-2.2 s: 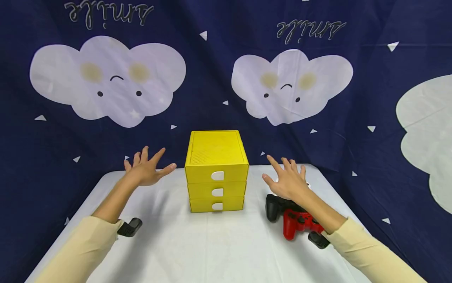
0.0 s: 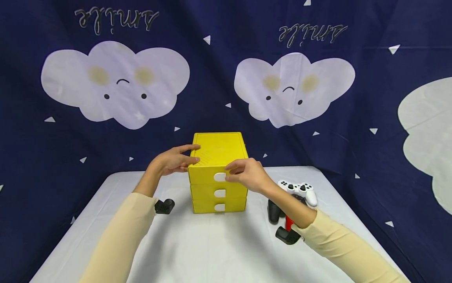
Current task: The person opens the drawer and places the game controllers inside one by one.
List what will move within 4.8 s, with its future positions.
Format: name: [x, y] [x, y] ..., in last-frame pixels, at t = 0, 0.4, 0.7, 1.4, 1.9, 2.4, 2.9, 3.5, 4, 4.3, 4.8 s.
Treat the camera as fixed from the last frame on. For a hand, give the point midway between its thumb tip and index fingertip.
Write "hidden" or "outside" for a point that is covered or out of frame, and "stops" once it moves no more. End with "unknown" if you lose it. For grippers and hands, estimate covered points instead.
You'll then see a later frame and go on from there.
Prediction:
yellow drawer with white handle: [218, 175] [218, 175] [218, 176] [218, 178] [218, 185] [219, 196] [220, 199] stops
right hand: [226, 175] [222, 177] [224, 176] [225, 179] [227, 191] [229, 206] [230, 210] [230, 210] [251, 181] [266, 180] [292, 189]

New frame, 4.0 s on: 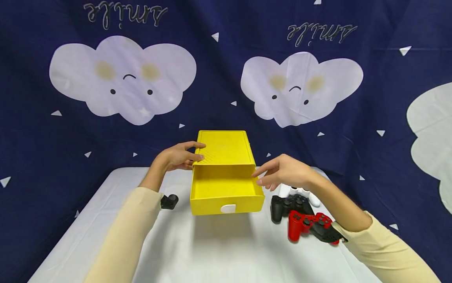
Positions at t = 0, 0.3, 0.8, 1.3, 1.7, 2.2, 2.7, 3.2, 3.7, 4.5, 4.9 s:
red game controller: [309, 222] [309, 222] [309, 222] [309, 222] [309, 222] [312, 223] [311, 223] [316, 211] [309, 183] [273, 149] [248, 154]
right hand: [257, 180] [272, 179] [297, 189] [314, 203] [318, 216] [317, 224] [317, 224] [321, 211] [315, 184] [280, 150] [255, 155]

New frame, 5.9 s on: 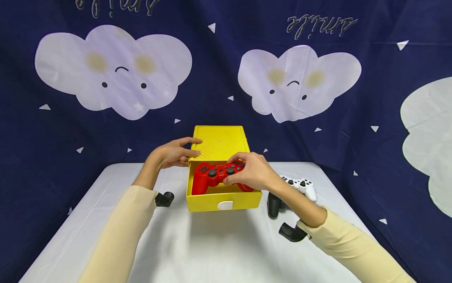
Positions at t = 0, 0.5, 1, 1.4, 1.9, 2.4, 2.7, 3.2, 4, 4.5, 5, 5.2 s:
yellow drawer with white handle: [224, 197] [224, 197] [224, 197] [224, 197] [224, 197] [224, 197] [224, 197] [225, 198] [225, 194] [225, 189] stops
right hand: [226, 173] [225, 177] [225, 178] [226, 180] [227, 179] [234, 177] [241, 179] [246, 176] [245, 174] [244, 171] stops

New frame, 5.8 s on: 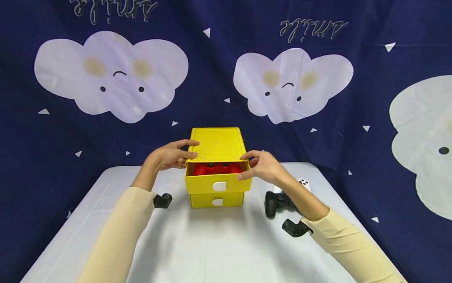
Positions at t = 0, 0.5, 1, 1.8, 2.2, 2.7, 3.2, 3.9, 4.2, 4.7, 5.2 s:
yellow drawer with white handle: [219, 182] [218, 175] [217, 173] stops
right hand: [239, 169] [239, 165] [239, 165] [239, 164] [239, 163] [239, 163] [239, 163] [240, 163] [243, 165] [230, 185] [222, 188]

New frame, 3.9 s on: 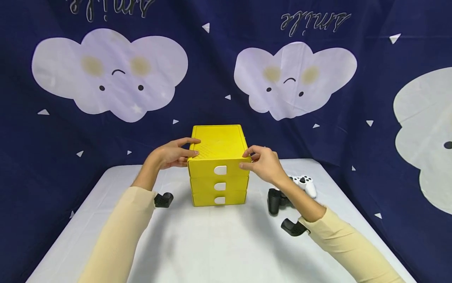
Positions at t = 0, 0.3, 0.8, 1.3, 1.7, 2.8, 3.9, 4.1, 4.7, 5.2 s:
yellow drawer with white handle: [219, 185] [219, 185] [219, 185] [219, 185] [219, 184] [218, 188] [219, 200] [220, 203] stops
right hand: [242, 161] [245, 163] [232, 183] [224, 186] [223, 187] [223, 190] [227, 211] [228, 215] stops

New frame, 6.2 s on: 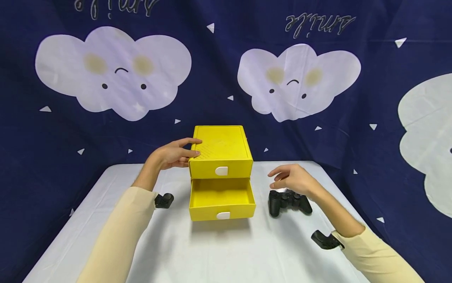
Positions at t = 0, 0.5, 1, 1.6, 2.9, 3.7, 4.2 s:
black game controller: [290, 200] [290, 200] [290, 200] [290, 199] [288, 202] [285, 187] [258, 189]
right hand: [271, 182] [289, 184] [296, 191] [292, 197] [293, 200] [287, 182] [258, 184]

